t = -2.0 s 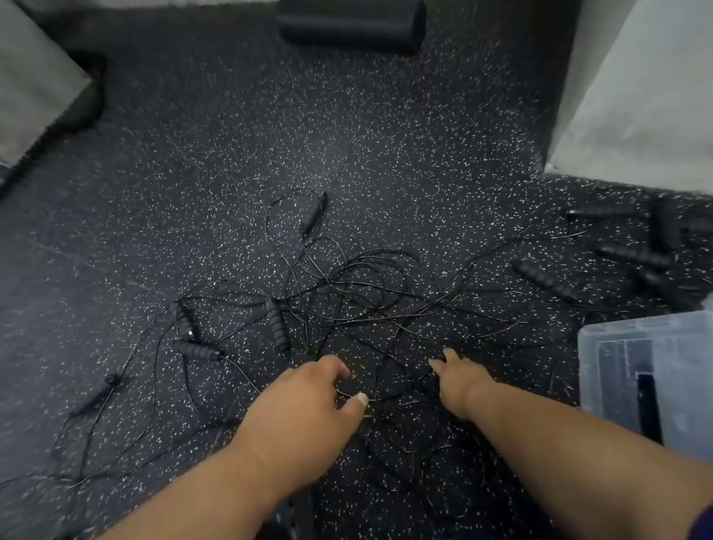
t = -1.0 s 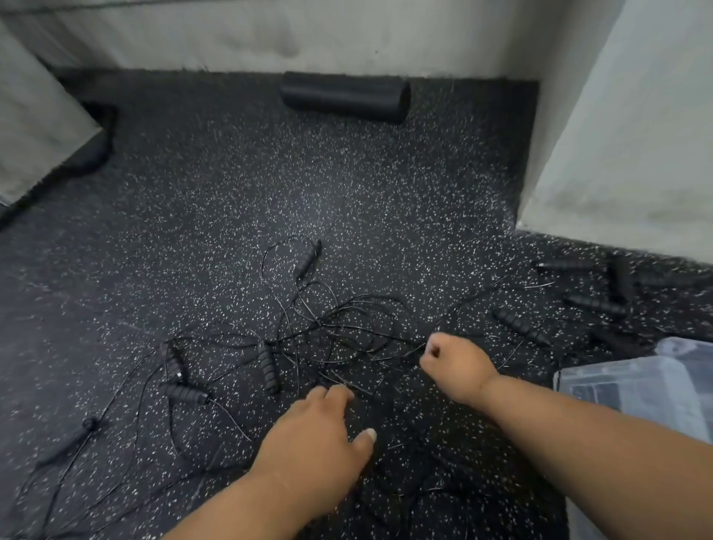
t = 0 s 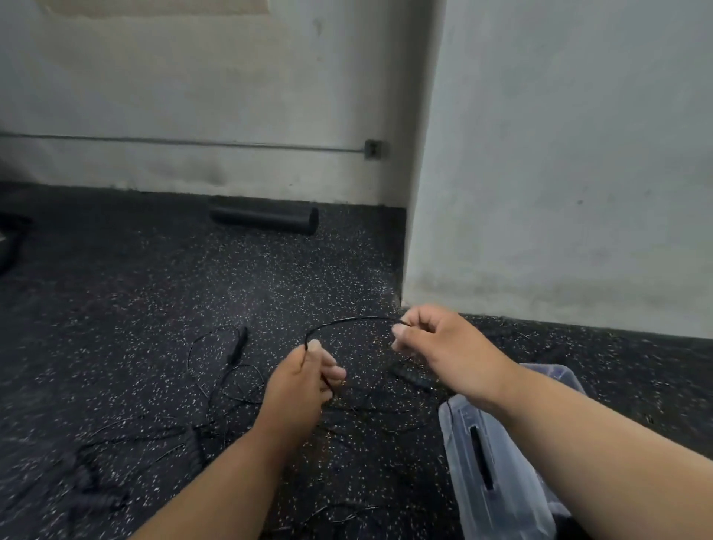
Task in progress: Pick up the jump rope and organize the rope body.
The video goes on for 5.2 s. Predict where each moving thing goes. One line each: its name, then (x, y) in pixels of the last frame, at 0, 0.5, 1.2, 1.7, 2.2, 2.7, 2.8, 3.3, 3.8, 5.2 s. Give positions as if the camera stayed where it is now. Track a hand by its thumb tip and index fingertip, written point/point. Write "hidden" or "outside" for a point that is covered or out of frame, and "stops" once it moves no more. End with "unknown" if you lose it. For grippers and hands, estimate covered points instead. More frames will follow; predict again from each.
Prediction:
black jump rope with foam handles: (351, 318) (371, 343) (340, 328) (350, 342) (331, 340) (365, 311) (358, 351) (351, 321) (349, 341) (356, 367)
left hand: (314, 342)/(333, 364) (387, 384)/(395, 371) (297, 282)/(319, 312) (370, 391)/(371, 357) (326, 323)/(346, 339) (289, 299)/(310, 289) (338, 356)/(350, 322) (357, 355)/(369, 381) (284, 275)/(309, 296) (311, 362)/(315, 381)
right hand: (391, 326)/(397, 344) (366, 287)/(352, 294) (348, 404)/(334, 397) (362, 288)/(358, 322) (368, 285)/(354, 279) (354, 310)/(364, 358) (366, 275)/(371, 321) (384, 233)/(367, 266) (318, 395)/(308, 374) (369, 288)/(372, 331)

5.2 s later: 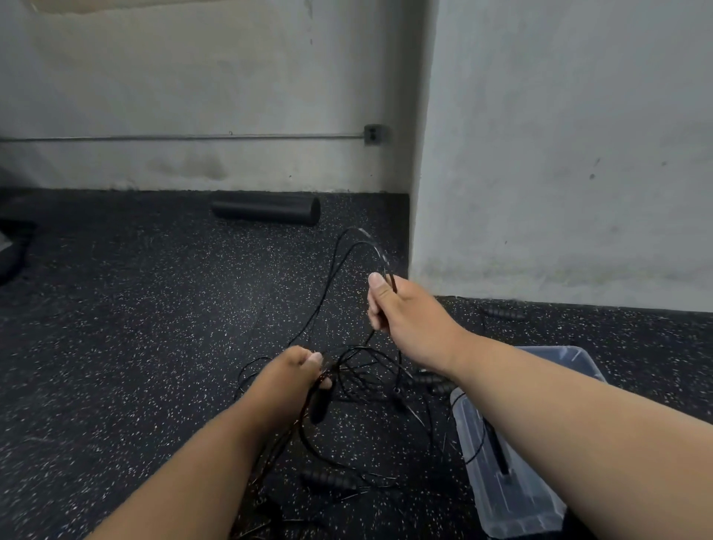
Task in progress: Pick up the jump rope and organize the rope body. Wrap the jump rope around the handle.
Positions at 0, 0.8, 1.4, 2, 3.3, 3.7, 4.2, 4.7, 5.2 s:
black jump rope with foam handles: (362, 356) (390, 355) (404, 403) (411, 415) (345, 375) (344, 373) (353, 376) (382, 379) (381, 372)
left hand: (316, 353)/(321, 373) (373, 388)/(379, 379) (418, 426)/(419, 396) (431, 437)/(422, 420) (340, 340)/(358, 345) (334, 334)/(356, 336) (341, 334)/(358, 344) (392, 406)/(363, 331) (405, 411)/(382, 390)
right hand: (372, 274)/(377, 319) (382, 240)/(378, 284) (425, 205)/(391, 254) (460, 200)/(423, 213) (347, 369)/(353, 384) (343, 376)/(346, 390) (352, 406)/(358, 408) (423, 382)/(418, 371) (407, 360)/(374, 336)

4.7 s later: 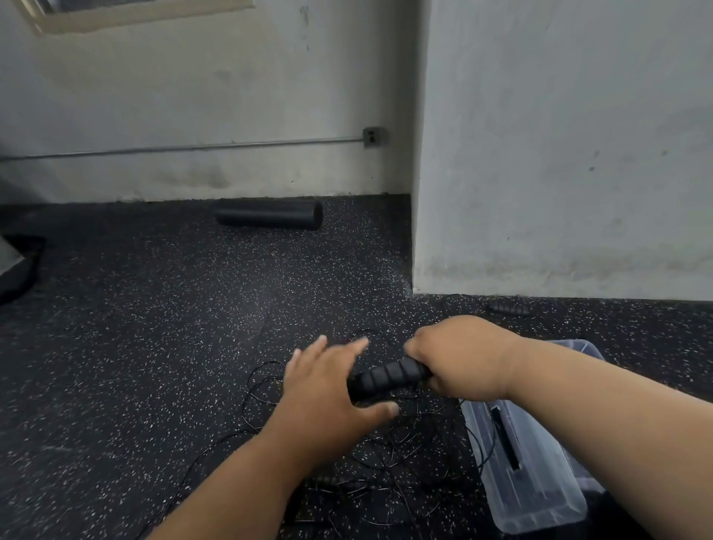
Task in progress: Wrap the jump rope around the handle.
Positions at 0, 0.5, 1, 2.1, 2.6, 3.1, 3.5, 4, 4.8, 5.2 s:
black jump rope with foam handles: (388, 377) (386, 371) (301, 306) (391, 410) (409, 402) (305, 341) (348, 356) (364, 384) (352, 384) (328, 359)
left hand: (398, 403)/(367, 331) (411, 408)/(388, 388) (336, 309)/(325, 316) (396, 463)/(383, 414) (416, 442)/(405, 395) (318, 359)/(298, 320) (351, 390)/(327, 301) (359, 404)/(341, 328) (352, 403)/(326, 340) (356, 378)/(338, 365)
right hand: (428, 379)/(423, 369) (412, 358)/(379, 336) (362, 401)/(391, 406) (406, 301)/(421, 301) (381, 329)/(397, 335) (358, 384)/(379, 383) (417, 320)/(422, 342) (373, 364)/(354, 343) (373, 410)/(389, 381) (395, 365)/(429, 362)

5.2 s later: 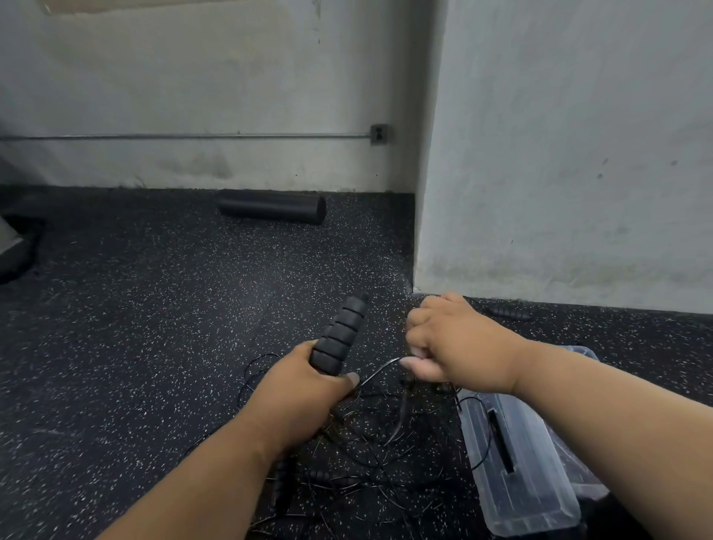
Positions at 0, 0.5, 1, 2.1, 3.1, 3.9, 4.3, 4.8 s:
black jump rope with foam handles: (331, 351) (359, 378) (356, 381) (386, 416) (333, 336) (343, 389) (305, 333) (342, 341)
left hand: (358, 372)/(339, 358) (382, 417)/(368, 383) (349, 418)/(349, 394) (353, 416)/(370, 394) (333, 367)/(330, 338) (331, 404)/(343, 369) (303, 363)/(300, 311) (357, 382)/(346, 312)
right hand: (399, 360)/(433, 358) (418, 327)/(435, 322) (417, 328)/(443, 324) (378, 355)/(407, 358) (379, 368)/(398, 399) (355, 388)/(383, 389) (359, 406)/(394, 418) (367, 363)/(394, 399)

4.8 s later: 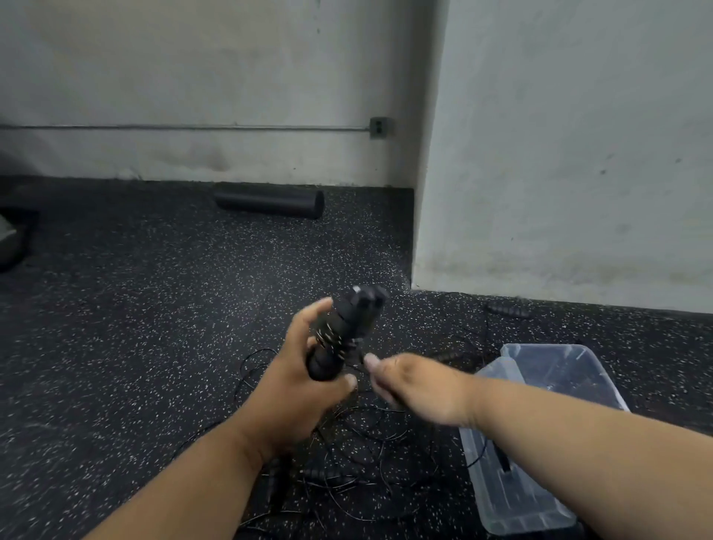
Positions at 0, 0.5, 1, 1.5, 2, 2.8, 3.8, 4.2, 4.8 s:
black jump rope with foam handles: (336, 340) (401, 419) (364, 420) (328, 381) (368, 403) (345, 371) (296, 321) (279, 316) (239, 303)
left hand: (351, 382)/(340, 310) (387, 439)/(407, 407) (344, 432)/(362, 401) (311, 404)/(312, 351) (368, 409)/(372, 390) (337, 390)/(352, 338) (315, 341)/(293, 302) (305, 328)/(277, 301) (262, 315)/(230, 291)
right hand: (362, 363)/(389, 400) (381, 360)/(412, 357) (358, 365)/(377, 364) (347, 401)/(382, 402) (390, 369)/(425, 352) (424, 424)/(408, 389) (445, 371)/(427, 382) (482, 360)/(472, 365) (517, 356)/(507, 357)

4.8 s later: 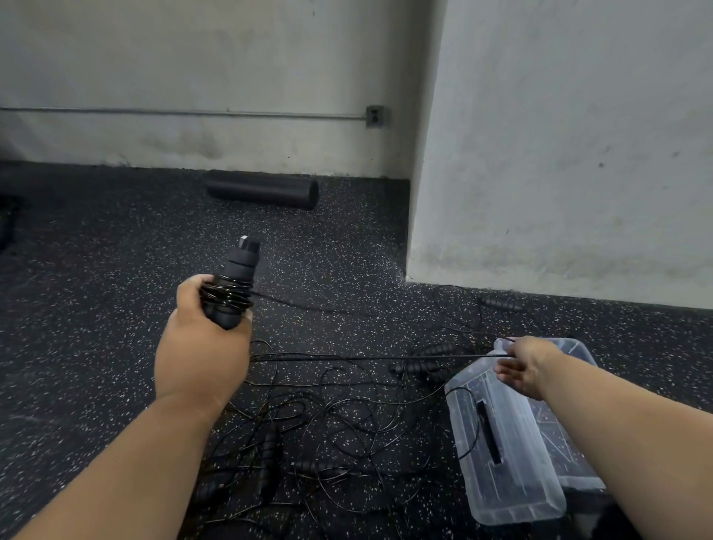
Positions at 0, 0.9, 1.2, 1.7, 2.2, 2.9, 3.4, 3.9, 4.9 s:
black jump rope with foam handles: (228, 295) (355, 338) (327, 322) (312, 333) (320, 340) (343, 385) (390, 416) (393, 414) (262, 293)
left hand: (252, 307)/(218, 282) (370, 368)/(364, 321) (351, 351)/(335, 307) (330, 353)/(312, 308) (326, 363)/(320, 321) (325, 396)/(338, 361) (374, 427)/(398, 376) (390, 425)/(409, 368) (293, 316)/(280, 294)
right hand: (512, 350)/(502, 351) (356, 409)/(336, 367) (348, 395)/(349, 401) (375, 350)/(367, 376) (384, 335)/(409, 347) (373, 390)/(365, 396) (393, 409)/(407, 373) (410, 378)/(401, 362) (453, 398)/(467, 412)

